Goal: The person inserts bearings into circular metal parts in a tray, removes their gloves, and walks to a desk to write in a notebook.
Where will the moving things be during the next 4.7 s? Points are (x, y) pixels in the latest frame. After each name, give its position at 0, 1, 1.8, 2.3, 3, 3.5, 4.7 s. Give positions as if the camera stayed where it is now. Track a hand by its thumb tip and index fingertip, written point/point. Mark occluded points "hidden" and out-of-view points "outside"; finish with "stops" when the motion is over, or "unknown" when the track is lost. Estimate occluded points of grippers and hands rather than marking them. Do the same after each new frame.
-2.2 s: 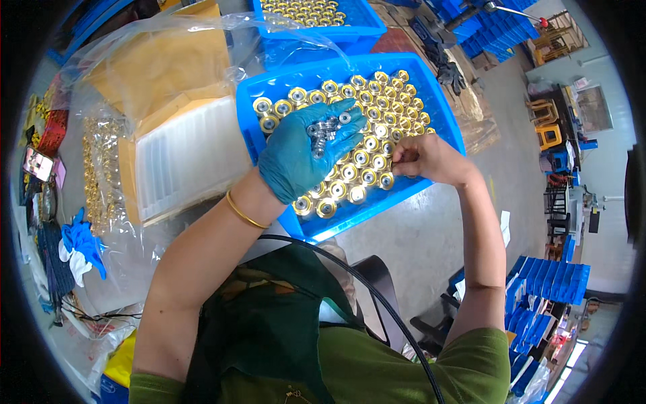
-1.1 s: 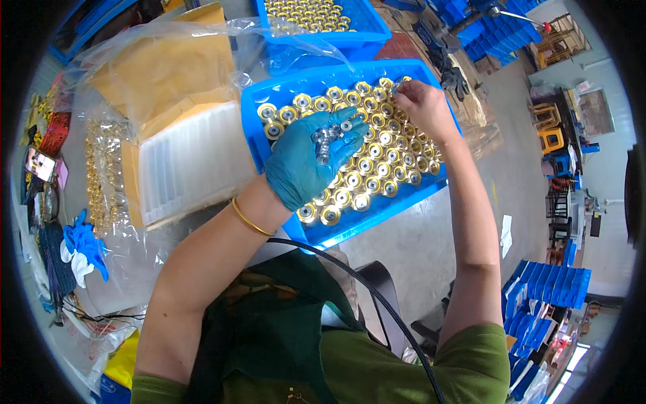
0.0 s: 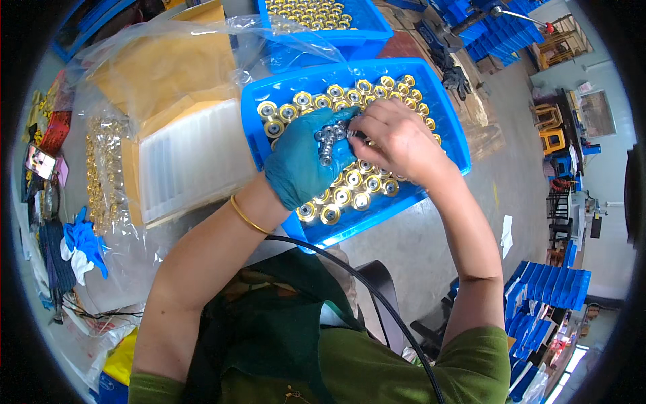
left hand: (350, 136)/(362, 122) (367, 157)/(372, 132) (334, 110)/(362, 114) (350, 137)/(363, 117) (329, 103)/(360, 110) (351, 144)/(372, 113) (333, 105)/(366, 115)
right hand: (359, 139)/(361, 130) (360, 145)/(351, 129) (406, 122)/(408, 115) (347, 170)/(339, 156) (416, 135)/(419, 129) (350, 159)/(344, 140) (414, 136)/(416, 130)

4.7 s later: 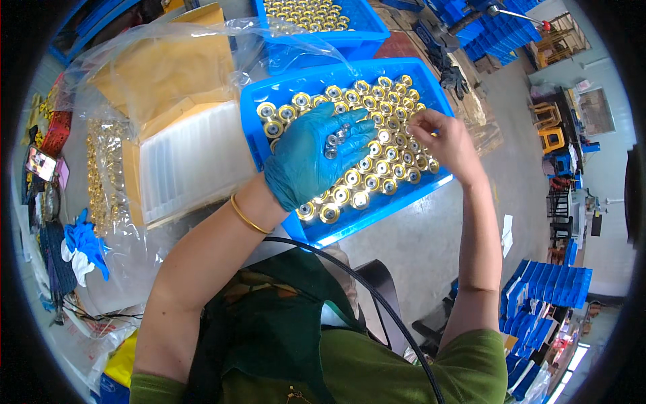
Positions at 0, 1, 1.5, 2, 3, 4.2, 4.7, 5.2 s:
left hand: (330, 105)/(363, 114) (327, 101)/(367, 114) (357, 160)/(364, 129) (359, 150)/(369, 119) (353, 137)/(366, 114) (335, 119)/(356, 117) (341, 115)/(368, 122) (313, 111)/(341, 111)
right hand: (411, 135)/(413, 129) (425, 160)/(425, 150) (337, 162)/(340, 146) (348, 156)/(353, 148) (358, 150)/(360, 142) (349, 137)/(358, 127) (407, 95)/(414, 91) (320, 161)/(332, 148)

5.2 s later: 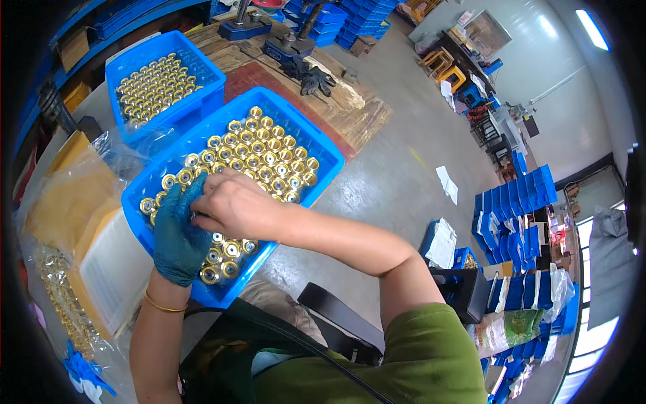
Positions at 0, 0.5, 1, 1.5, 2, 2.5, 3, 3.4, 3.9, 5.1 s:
stacked bunch of silver bearings: hidden hidden hidden (95, 306) (104, 290) (88, 298) (89, 311) (112, 270) (217, 206) (206, 219)
translucent ribbed plastic lid: (114, 270) (114, 270) (114, 270) (69, 238) (118, 271) stops
left hand: (176, 190)/(198, 178) (186, 191)/(210, 175) (130, 317)/(134, 304) (75, 282)/(57, 252) (89, 295)/(90, 277) (85, 290)/(81, 275) (76, 302)/(75, 286) (133, 256)/(119, 227) (241, 194)/(243, 169) (209, 205)/(223, 183)
right hand: (199, 230)/(205, 214) (273, 134)/(277, 126) (261, 134)/(265, 129) (127, 281)/(115, 278) (112, 269)/(92, 263) (92, 293)/(82, 274) (108, 301)/(90, 282) (120, 280)/(105, 247) (232, 187)/(227, 176) (238, 211)/(235, 199)

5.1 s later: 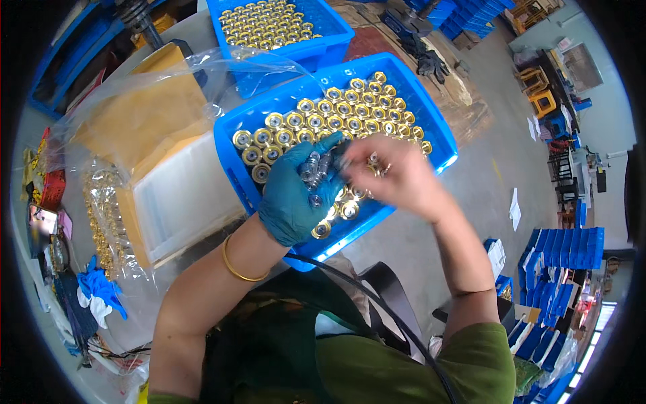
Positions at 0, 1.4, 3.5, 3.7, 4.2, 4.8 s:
stacked bunch of silver bearings: (316, 171) (335, 191) (316, 167) (315, 167) (321, 172) (338, 184)
left hand: (325, 156)/(344, 139) (365, 197)/(371, 180) (304, 138)/(330, 127) (304, 138)/(331, 128) (316, 142)/(342, 131) (353, 180)/(361, 166)
right hand: (357, 173)/(357, 160) (367, 186)/(359, 174) (426, 160)/(426, 151) (431, 152)/(430, 147) (435, 135)/(430, 131) (359, 185)/(358, 173)

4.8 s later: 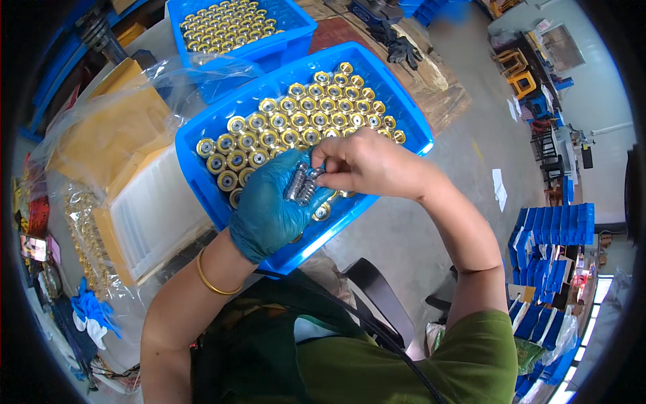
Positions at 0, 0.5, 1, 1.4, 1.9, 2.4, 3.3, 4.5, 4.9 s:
stacked bunch of silver bearings: (302, 185) (295, 181) (294, 178) (288, 173) (291, 171) (288, 171) stops
left hand: (318, 179)/(325, 163) (292, 147)/(321, 140) (291, 145)/(321, 136) (280, 141)/(312, 132) (284, 140)/(314, 131) (283, 140)/(312, 131) (298, 154)/(307, 128) (282, 138)/(311, 130) (320, 172)/(320, 135)
right hand: (325, 183)/(323, 170) (380, 130)/(379, 122) (396, 124)/(393, 117) (309, 201)/(303, 186) (367, 133)/(371, 130) (399, 127)/(397, 124) (315, 181)/(306, 172) (341, 141)/(340, 131) (310, 173)/(316, 162)

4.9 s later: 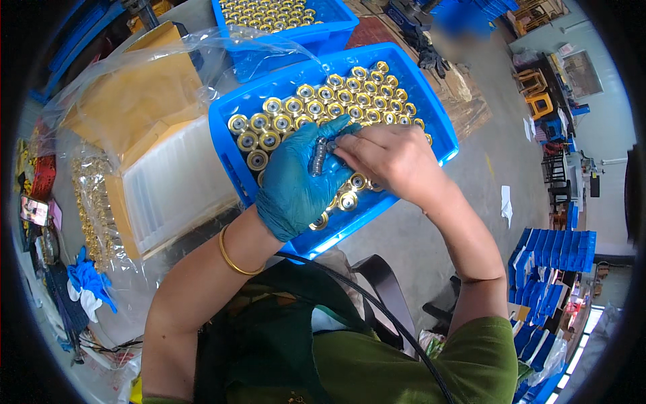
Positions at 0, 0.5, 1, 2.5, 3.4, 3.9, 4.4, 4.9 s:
stacked bunch of silver bearings: (319, 157) (319, 157) (319, 159) (335, 142) (320, 139) (310, 137) (127, 225) (150, 247)
translucent ribbed plastic lid: (179, 185) (179, 185) (179, 185) (179, 185) (179, 185) (179, 185) (179, 185) (150, 150)
left hand: (353, 162)/(356, 126) (320, 125)/(350, 122) (347, 161)/(346, 133) (322, 127)/(346, 126) (324, 135)/(340, 123) (308, 129)/(328, 119) (118, 224)/(130, 195) (129, 240)/(149, 221)
right hand: (343, 162)/(350, 151) (401, 94)/(406, 92) (338, 154)/(335, 139) (360, 130)/(352, 118) (351, 143)/(354, 137) (383, 65)/(390, 64) (349, 70)/(346, 63) (192, 184)/(177, 163)

